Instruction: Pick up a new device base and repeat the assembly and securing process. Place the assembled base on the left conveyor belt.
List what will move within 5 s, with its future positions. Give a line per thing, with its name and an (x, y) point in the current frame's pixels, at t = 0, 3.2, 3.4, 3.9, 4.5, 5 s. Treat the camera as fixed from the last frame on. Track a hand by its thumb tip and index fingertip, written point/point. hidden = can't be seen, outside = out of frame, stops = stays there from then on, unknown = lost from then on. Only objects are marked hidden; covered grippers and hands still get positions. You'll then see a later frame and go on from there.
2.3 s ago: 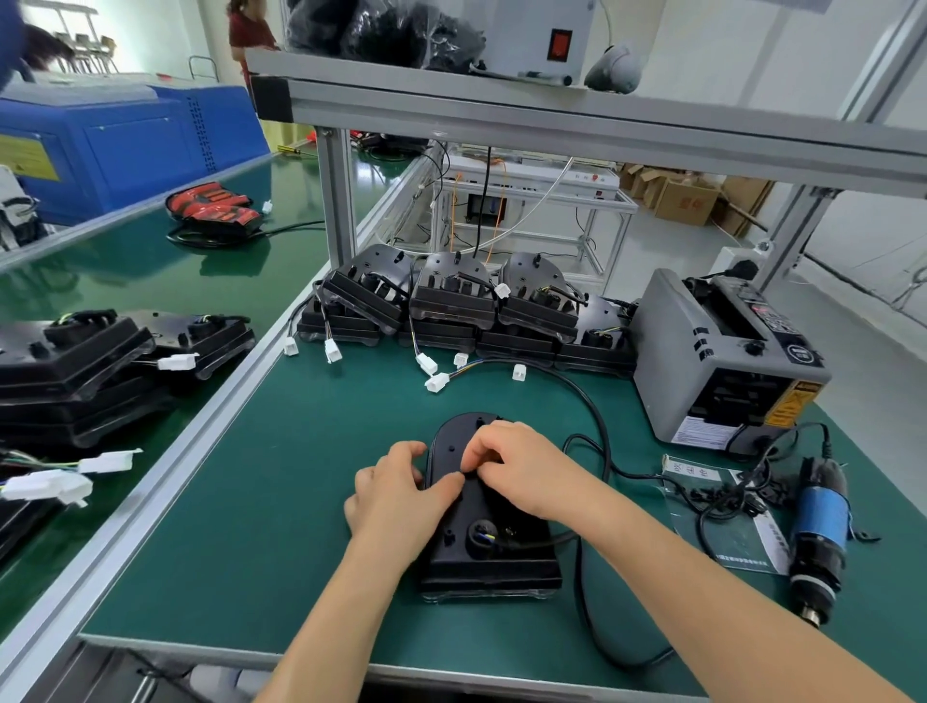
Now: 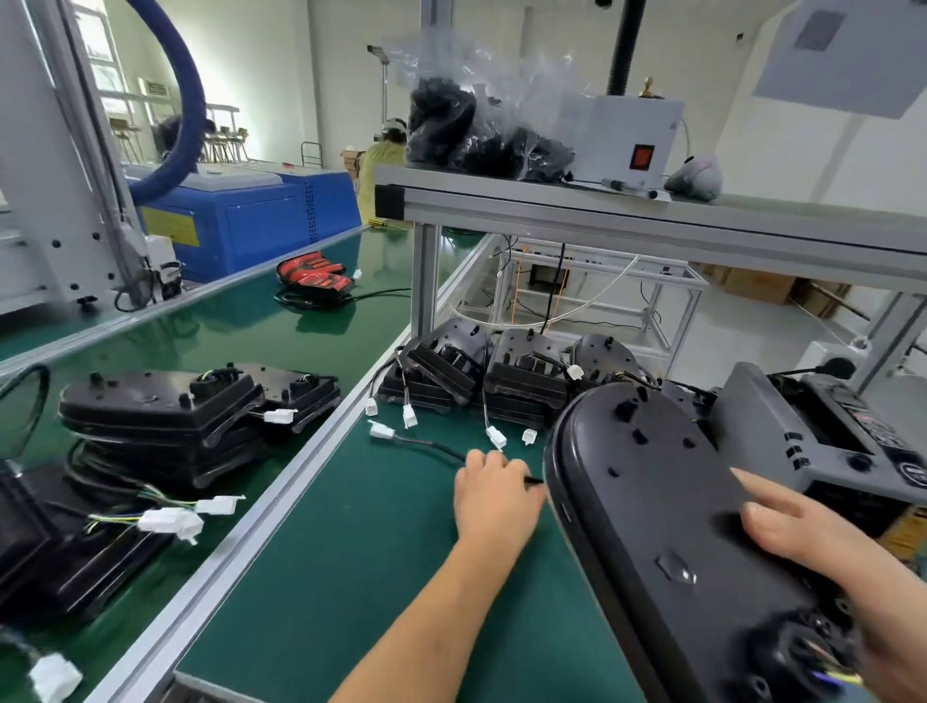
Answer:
black device base with cable: (681, 544) (311, 356) stops
black device base with cable: (524, 371) (524, 371) (524, 371) (530, 367) (537, 447) (558, 565)
left hand: (523, 477)/(522, 475) (398, 355)/(376, 341) (502, 349)/(484, 364) (503, 356)/(499, 373) (489, 448)/(495, 467) (508, 568)/(507, 571)
right hand: (772, 595)/(685, 498) (506, 535)/(497, 521) (511, 531)/(499, 521) (524, 525)/(510, 522) (589, 487)/(578, 470) (607, 589)/(602, 558)

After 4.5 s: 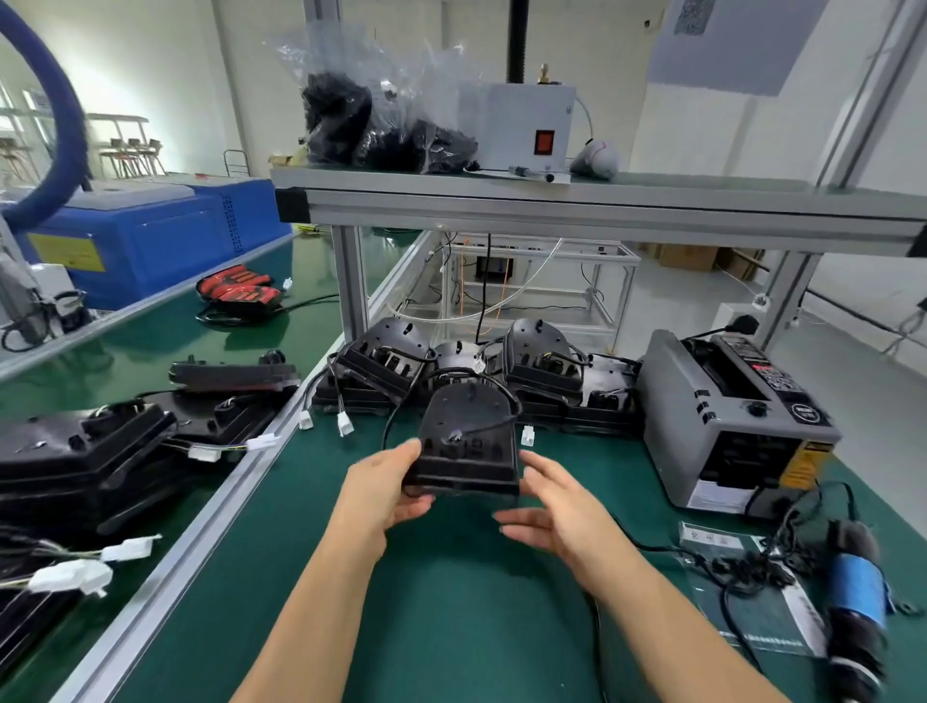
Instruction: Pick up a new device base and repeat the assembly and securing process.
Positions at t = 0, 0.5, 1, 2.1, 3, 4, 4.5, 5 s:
black device base with cable: (468, 436) (497, 553) (494, 561) stops
small black cable clip: hidden hidden hidden hidden (521, 572) (515, 566) (506, 574) (508, 593)
left hand: (420, 445)/(429, 463) (445, 561)/(447, 565) (444, 556)/(446, 539) (502, 573)/(505, 592) (497, 607)/(505, 602) (512, 570)/(526, 568) (505, 571)/(503, 579) (496, 596)/(500, 591)
right hand: (520, 469)/(509, 453) (542, 565)/(539, 535) (531, 610)/(532, 556) (783, 544)/(765, 543) (525, 564)/(521, 563) (517, 567)/(513, 575) (508, 572)/(508, 583) (512, 589)/(525, 605)

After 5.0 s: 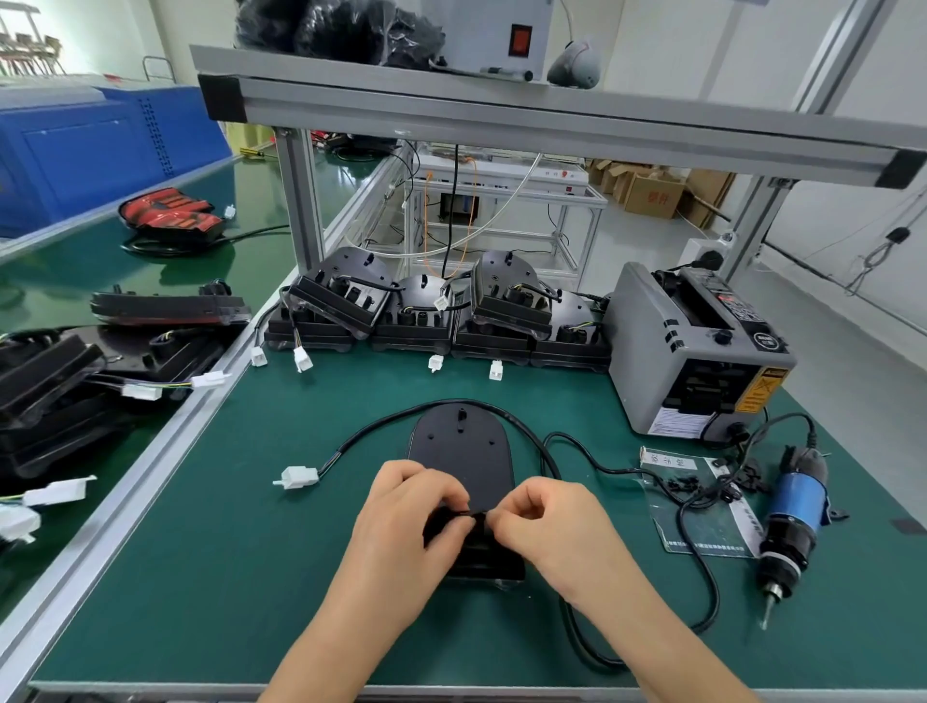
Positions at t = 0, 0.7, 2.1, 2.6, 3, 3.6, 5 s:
left hand: (467, 521)/(471, 515) (459, 515)/(462, 499) (479, 509)/(482, 515) (494, 514)/(498, 524) (494, 513)/(498, 523) stops
right hand: (483, 513)/(496, 527) (467, 502)/(496, 507) (486, 526)/(489, 525) (686, 454)/(673, 465) (657, 468)/(649, 465) (656, 466)/(655, 472) (483, 507)/(502, 522)

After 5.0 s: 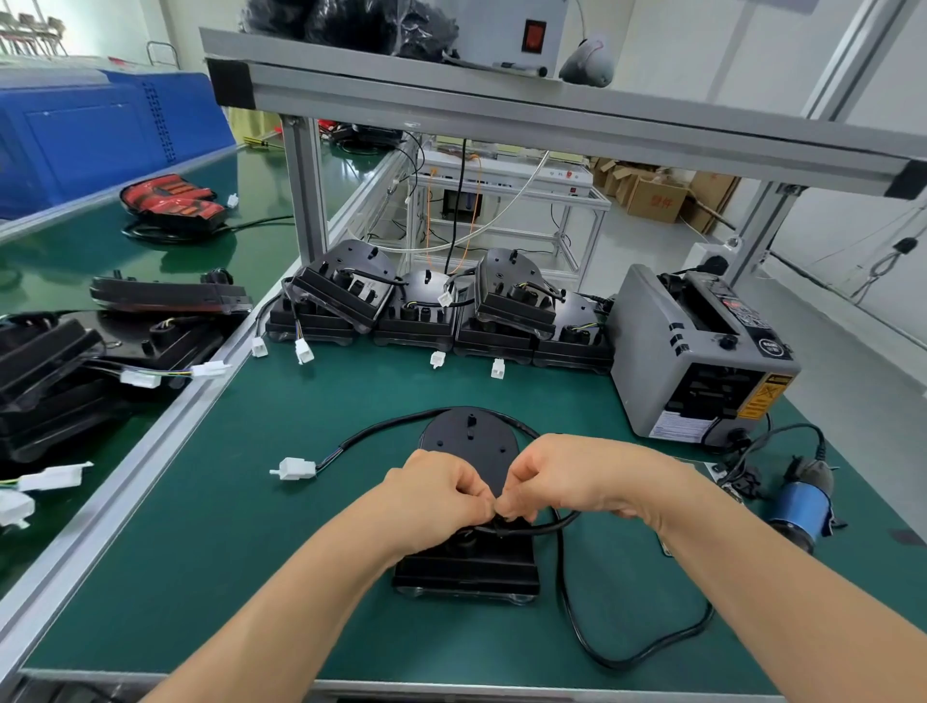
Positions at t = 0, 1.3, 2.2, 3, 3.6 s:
left hand: (490, 507)/(493, 519) (497, 536)/(495, 530) (480, 552)/(484, 534) (477, 554)/(482, 533) (437, 565)/(475, 551)
right hand: (484, 505)/(503, 521) (487, 509)/(500, 520) (491, 524)/(497, 528) (479, 527)/(486, 526) (476, 527)/(482, 520)

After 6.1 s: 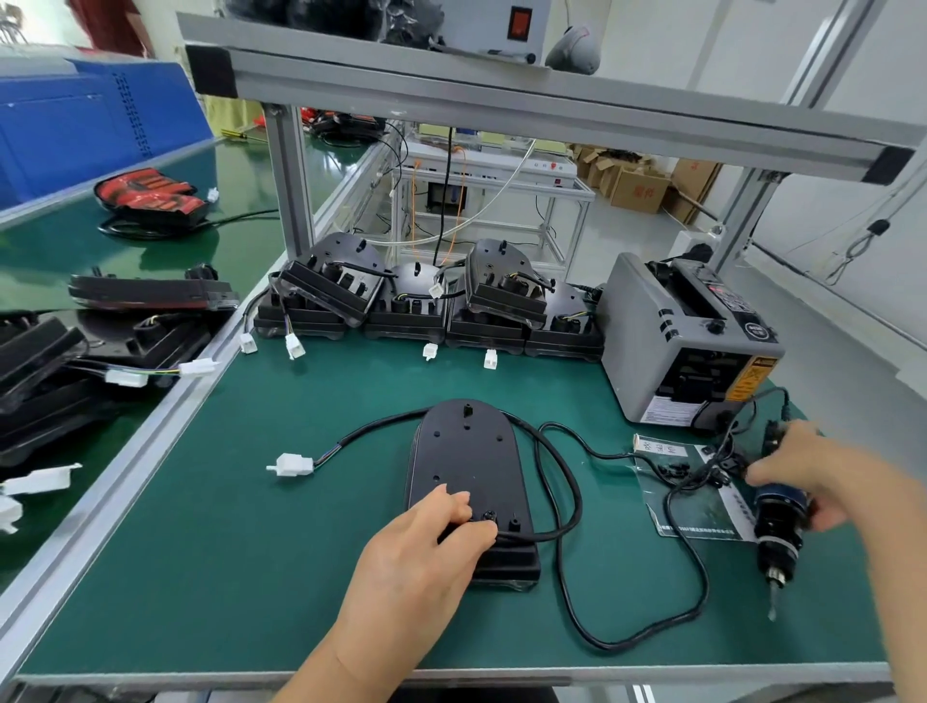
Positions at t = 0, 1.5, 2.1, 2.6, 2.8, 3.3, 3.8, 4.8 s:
blue and black electric screwdriver: (782, 500) (545, 360) (542, 351) (537, 347) (537, 350) (543, 345) (733, 373) (761, 479)
left hand: (460, 551)/(477, 540) (462, 540)/(475, 532) (465, 541)/(478, 532) (464, 536)/(477, 531) (464, 539)/(479, 532) (473, 536)/(481, 534) (479, 523)/(475, 542) (484, 529)/(488, 528)
right hand: (758, 493)/(772, 455) (576, 291)/(583, 294) (519, 300)/(530, 293) (504, 307)/(505, 290) (503, 311)/(506, 297) (508, 304)/(510, 292) (735, 321)/(712, 350) (725, 442)/(790, 438)

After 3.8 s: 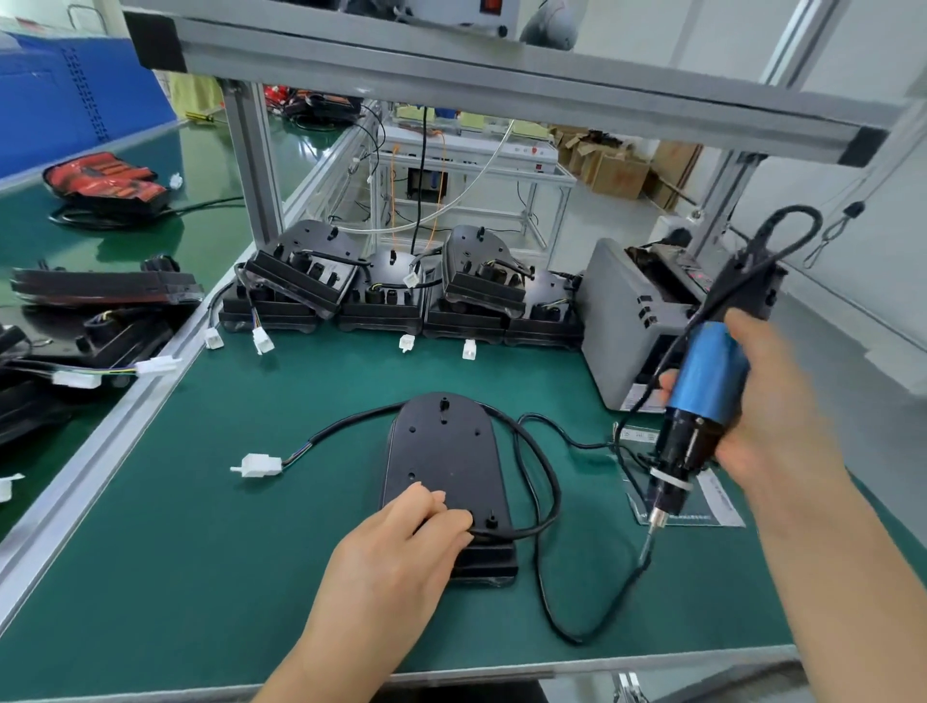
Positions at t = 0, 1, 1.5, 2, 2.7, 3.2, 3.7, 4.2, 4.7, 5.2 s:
piece of black tape: hidden hidden hidden hidden hidden hidden hidden hidden (575, 388) (411, 465)
left hand: (455, 522)/(451, 540) (460, 528)/(465, 525) (458, 528)/(460, 531) (457, 528)/(461, 528) (460, 531)/(465, 525) (459, 532)/(467, 527) (459, 530)/(464, 526) (462, 531)/(467, 526) (463, 527)/(470, 510) (391, 471)/(406, 434)
right hand: (713, 307)/(690, 338) (703, 428)/(766, 423) (691, 436)/(741, 420) (727, 399)/(722, 382) (685, 358)/(682, 371) (684, 358)/(692, 371) (687, 360)/(683, 368) (689, 359)/(695, 369) (578, 384)/(585, 397) (409, 457)/(424, 467)

